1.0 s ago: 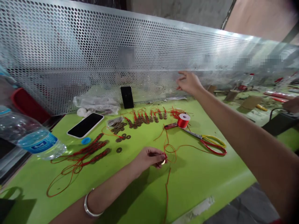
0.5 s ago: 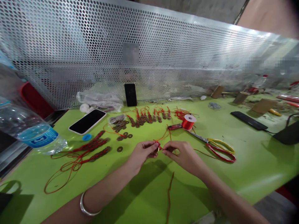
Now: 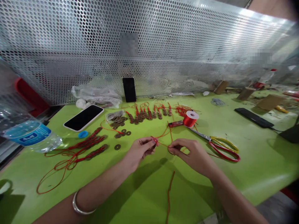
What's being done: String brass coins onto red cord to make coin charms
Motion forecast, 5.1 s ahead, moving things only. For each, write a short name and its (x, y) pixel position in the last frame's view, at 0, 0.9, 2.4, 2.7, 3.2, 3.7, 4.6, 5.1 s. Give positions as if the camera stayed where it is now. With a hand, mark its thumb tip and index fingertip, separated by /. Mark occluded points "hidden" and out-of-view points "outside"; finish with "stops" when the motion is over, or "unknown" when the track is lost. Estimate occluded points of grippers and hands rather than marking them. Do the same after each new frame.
brass coin charm on red cord: (156, 142) (161, 147) stops
left hand: (160, 142)/(158, 142) (164, 149)/(164, 149) (165, 148)/(162, 149) (165, 147)/(161, 149) (166, 146)/(163, 148) (166, 148)/(165, 148) (164, 148)/(163, 147) (166, 149)/(162, 150)
right hand: (171, 149)/(170, 151) (161, 141)/(157, 143) (164, 148)/(165, 149) (164, 147)/(164, 149) (163, 146)/(163, 147) (166, 144)/(165, 146) (165, 146)/(162, 146) (165, 147)/(161, 146)

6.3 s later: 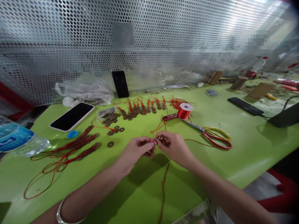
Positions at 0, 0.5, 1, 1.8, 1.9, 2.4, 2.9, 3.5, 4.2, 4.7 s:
left hand: (158, 145)/(156, 146) (157, 143)/(155, 142) (157, 142)/(155, 142) (155, 140)/(153, 139) (154, 138)/(153, 138) (154, 140)/(153, 141) (155, 144)/(154, 139) (153, 155)/(157, 154) (160, 144)/(158, 145) (156, 144)/(156, 145)

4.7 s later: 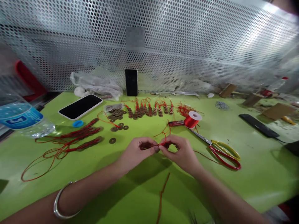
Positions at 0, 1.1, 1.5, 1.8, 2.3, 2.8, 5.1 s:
brass coin charm on red cord: (157, 146) (150, 139) (154, 143) (155, 145) (155, 143) (153, 141) (144, 132)
left hand: (160, 149)/(159, 149) (152, 141)/(149, 143) (156, 144)/(154, 146) (158, 150)/(157, 151) (157, 146)/(155, 146) (156, 143)/(153, 144) (146, 133)/(143, 136)
right hand: (161, 147)/(161, 148) (165, 143)/(163, 143) (162, 138)/(159, 139) (158, 142)/(155, 142) (158, 145)/(160, 138) (156, 142)/(156, 141) unknown

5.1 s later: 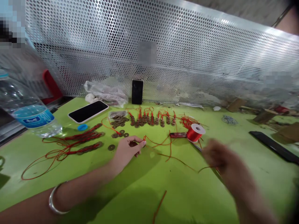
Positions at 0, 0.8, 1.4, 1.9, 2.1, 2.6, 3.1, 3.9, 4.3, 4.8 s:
brass coin charm on red cord: (144, 141) (147, 143) (147, 144) (148, 145) (149, 146) (152, 156) (154, 159) (154, 159) (153, 162) (156, 176)
left hand: (146, 142)/(143, 145) (149, 145)/(145, 148) (150, 145)/(145, 149) (151, 147)/(146, 150) (152, 150)/(147, 153) (153, 162)/(152, 164) (151, 162)/(153, 166) (155, 163)/(154, 163) (156, 167)/(154, 164) (158, 183)/(156, 180)

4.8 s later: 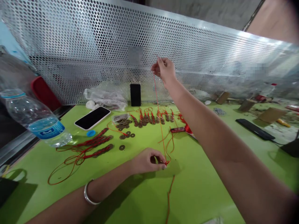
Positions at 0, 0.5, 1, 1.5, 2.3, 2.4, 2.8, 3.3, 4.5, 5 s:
brass coin charm on red cord: (166, 163) (158, 145) (159, 147) (159, 147) (160, 149) (160, 149) (160, 147) (160, 145) (158, 144) (156, 143)
left hand: (168, 169)/(165, 168) (161, 148)/(159, 150) (165, 150)/(161, 153) (163, 152)/(162, 153) (164, 154)/(162, 155) (164, 152)/(162, 155) (163, 149)/(161, 150) (163, 147)/(160, 148) (161, 146)/(159, 146) (159, 144)/(157, 144)
right hand: (159, 57)/(158, 62) (160, 115)/(158, 115) (159, 150)/(160, 147) (159, 148)/(161, 148) (162, 149)/(162, 150) (162, 149)/(162, 150) (165, 147)/(161, 143) (166, 147)/(162, 143) (167, 147)/(159, 146) (169, 148)/(162, 143)

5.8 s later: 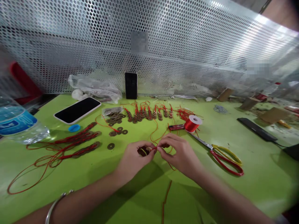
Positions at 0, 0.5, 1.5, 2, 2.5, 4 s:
left hand: (156, 151)/(156, 152) (156, 152)/(156, 152) (158, 150)/(156, 153) (156, 147)/(153, 148) (154, 145)/(152, 146) (158, 149)/(155, 150)
right hand: (160, 148)/(157, 149) (159, 149)/(155, 149) (158, 147)/(156, 147) (157, 150)/(157, 150) (159, 151)/(160, 156) (157, 152)/(159, 155)

